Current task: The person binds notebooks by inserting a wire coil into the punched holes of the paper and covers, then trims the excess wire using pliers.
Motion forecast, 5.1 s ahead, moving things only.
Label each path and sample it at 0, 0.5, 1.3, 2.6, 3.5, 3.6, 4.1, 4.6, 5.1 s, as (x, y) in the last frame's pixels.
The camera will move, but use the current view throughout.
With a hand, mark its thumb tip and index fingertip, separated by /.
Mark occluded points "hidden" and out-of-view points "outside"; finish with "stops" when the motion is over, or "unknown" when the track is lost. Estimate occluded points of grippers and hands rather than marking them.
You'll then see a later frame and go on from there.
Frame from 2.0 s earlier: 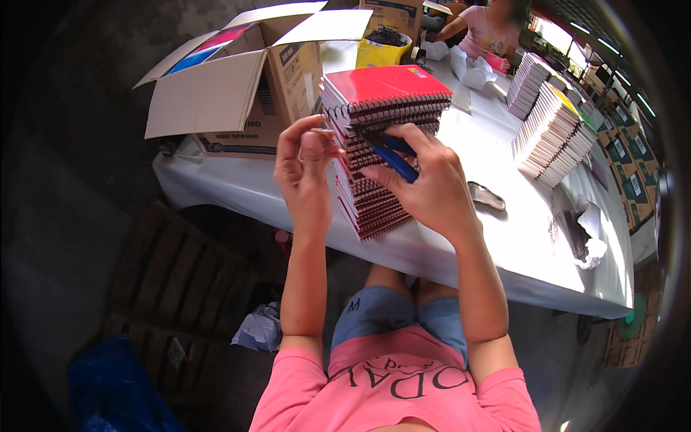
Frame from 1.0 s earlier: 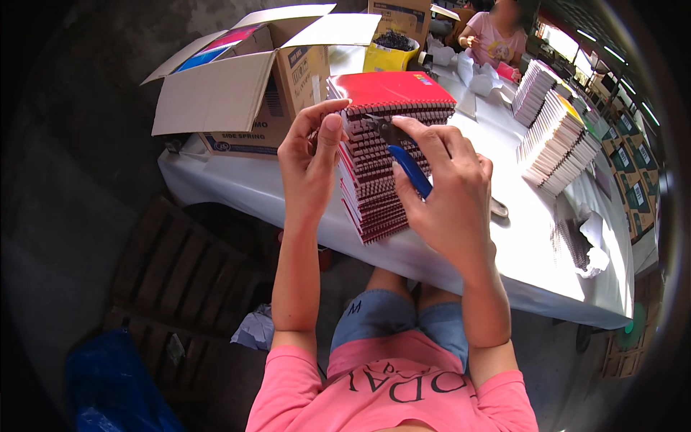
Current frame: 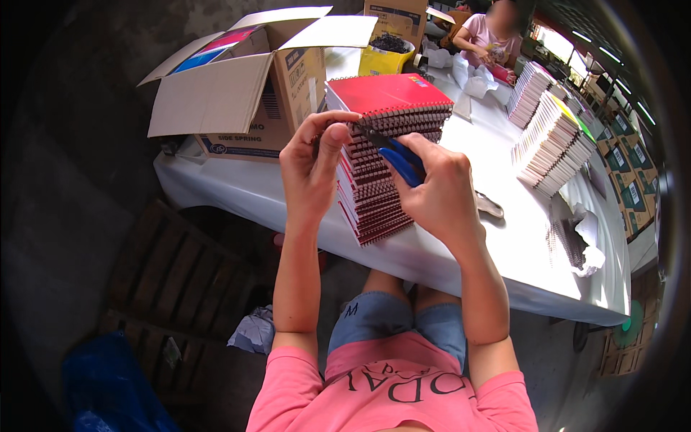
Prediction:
blue-handled cutting pliers: (395, 154) (464, 197) (423, 208) (392, 175) (387, 177) (387, 178) (400, 184) (382, 195) (380, 193)
left hand: (345, 124)/(352, 113) (251, 272)/(257, 274) (270, 197)/(264, 172) (343, 107)/(361, 94) (335, 104)/(356, 90) (337, 104)/(356, 90) (341, 102)/(358, 90) unknown
right hand: (388, 169)/(397, 146) (456, 237)/(457, 167) (412, 222)/(414, 188) (381, 188)/(389, 148) (379, 187)/(390, 151) (380, 186)/(388, 149) (389, 196)/(397, 159) (390, 192)/(374, 186) (373, 203)/(379, 166)

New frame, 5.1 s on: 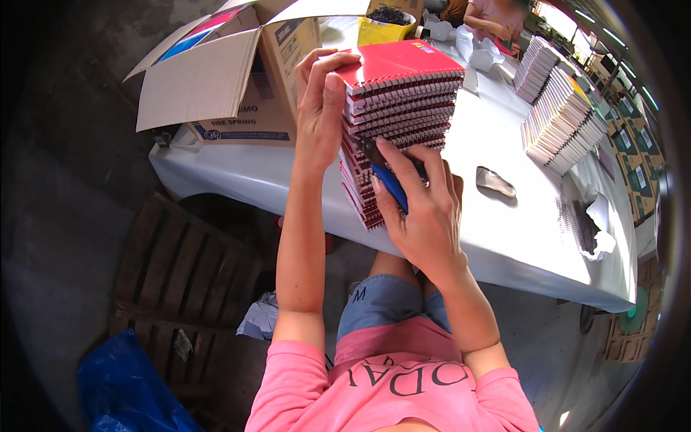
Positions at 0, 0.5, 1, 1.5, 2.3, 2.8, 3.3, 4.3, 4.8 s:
blue-handled cutting pliers: (388, 175) (395, 178) (392, 181) (381, 184) (395, 192) (379, 198) (386, 197) (382, 201) (395, 204)
left hand: (334, 74)/(355, 61) (334, 73)/(354, 60) (331, 75)/(354, 62) (332, 72)/(356, 61) (330, 70)/(357, 60) (314, 69)/(341, 54) (313, 69)/(339, 53) (315, 70)/(341, 54) (325, 75)/(343, 55)
right hand: (380, 186)/(386, 145) (390, 189)/(398, 148) (384, 191)/(389, 153) (377, 197)/(377, 174) (386, 200)/(396, 165) (389, 194)/(377, 183) (379, 202)/(391, 168) (378, 209)/(382, 179) (389, 213)/(399, 179)

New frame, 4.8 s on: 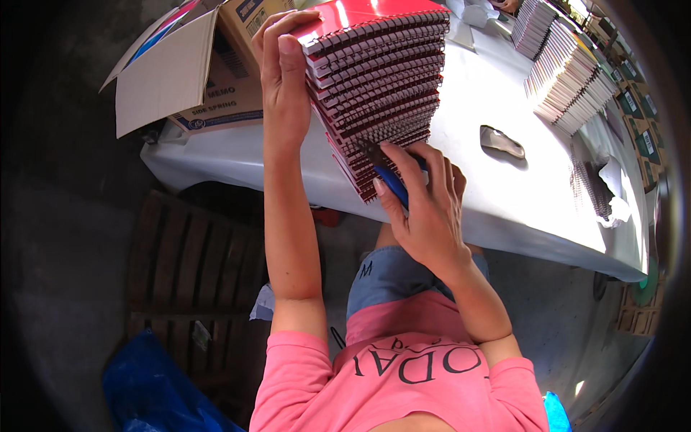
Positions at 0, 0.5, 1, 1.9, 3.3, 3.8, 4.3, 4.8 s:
blue-handled cutting pliers: (389, 175) (378, 174) (378, 178) (376, 187) (381, 192) (382, 191) (374, 194) (384, 200)
left hand: (281, 40)/(306, 17) (266, 37)/(302, 17) (259, 39)/(302, 14) (262, 37)/(296, 16) (268, 38)/(305, 18) (265, 39)/(293, 17) (272, 37)/(294, 13) (274, 40)/(292, 15)
right hand: (383, 185)/(390, 146) (376, 181)/(372, 157) (373, 186)/(376, 150) (371, 193)/(377, 158) (377, 198)/(380, 167) (374, 197)/(374, 175) (369, 203)/(370, 175) (379, 204)/(386, 173)

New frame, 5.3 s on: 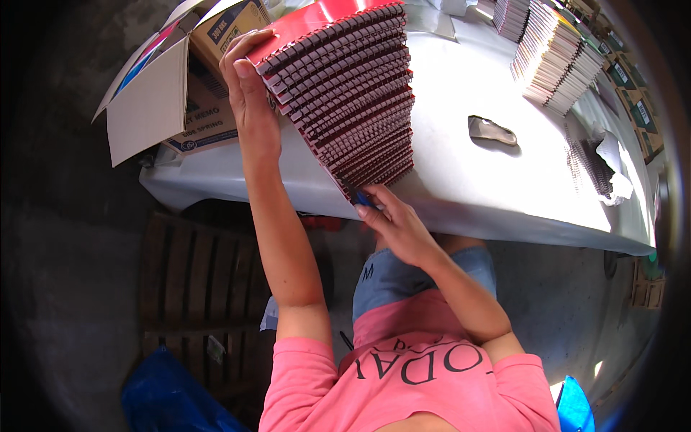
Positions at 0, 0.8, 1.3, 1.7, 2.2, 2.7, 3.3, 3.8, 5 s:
blue-handled cutting pliers: (365, 200) (378, 211) (378, 210) (373, 215) (384, 213) (372, 229) (378, 219) (377, 223) (381, 227)
left hand: (238, 64)/(256, 33) (235, 62)/(256, 30) (232, 61)/(255, 30) (223, 61)/(258, 31) (223, 69)/(260, 29) unknown
right hand: (362, 208)/(360, 189) (373, 216)/(378, 187) (371, 213)/(372, 192) (369, 221)/(371, 195) (377, 221)/(381, 192) (367, 220)/(363, 208) (374, 227)/(376, 202) (378, 215)/(374, 207) (373, 235)/(376, 212)

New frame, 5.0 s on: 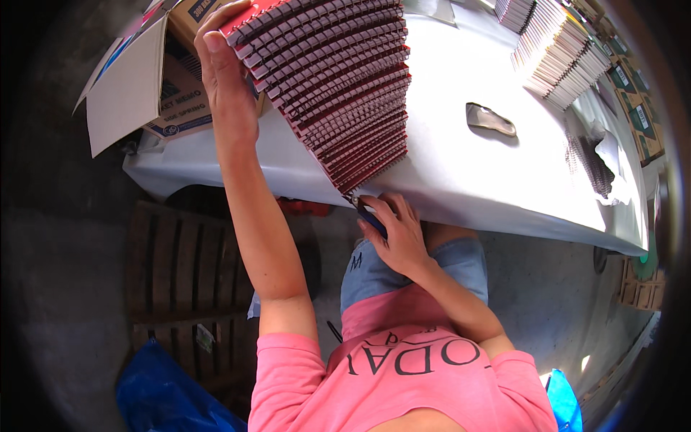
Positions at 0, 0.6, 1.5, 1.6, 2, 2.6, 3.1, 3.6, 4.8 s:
blue-handled cutting pliers: (369, 217) (371, 213) (367, 224) (379, 214) (510, 180) stops
stack of red spiral notebooks: (330, 79) (330, 79) (330, 79) (330, 79) (330, 79) (331, 86) (396, 73) (397, 73) (401, 69)
left hand: (188, 42)/(232, 8) (192, 42)/(233, 8) (196, 45)/(230, 8) (205, 35)/(242, 6) (183, 55)/(238, 21) (300, 121)/(329, 119) (362, 154)/(354, 136) (351, 161)/(339, 115) (314, 98)/(338, 81)
right hand: (361, 225)/(364, 200) (364, 221)/(363, 201) (364, 223)/(360, 217) (373, 224)/(374, 204) (503, 181)/(516, 171) (408, 146)/(395, 131) (422, 103)/(401, 105) (396, 195)/(443, 122) (406, 137)/(424, 77)

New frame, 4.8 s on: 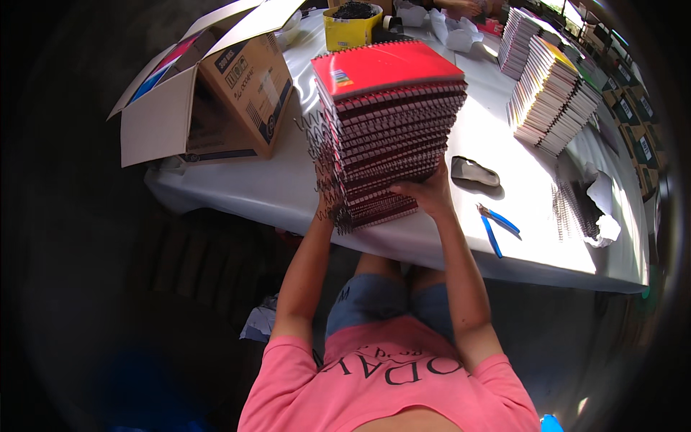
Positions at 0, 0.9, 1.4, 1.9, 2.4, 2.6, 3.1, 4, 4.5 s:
stack of red spiral notebooks: (387, 130) (358, 126) (353, 128) (353, 127) (349, 125) (351, 126) (351, 125) (344, 127) (344, 130)
left hand: (318, 149)/(344, 133) (300, 151)/(332, 135) (300, 150)/(334, 137) (290, 137)/(327, 124) (285, 130)/(323, 116) (285, 128)/(323, 115) (273, 121)/(314, 105) (291, 147)/(327, 127) (286, 146)/(324, 126)
right hand: (389, 189)/(413, 134) (378, 217)/(408, 162) (381, 214)/(408, 160) (372, 202)/(412, 149) (364, 196)/(411, 133) (366, 194)/(414, 126) (368, 163)/(415, 101) (363, 221)/(431, 158) (362, 226)/(429, 167)

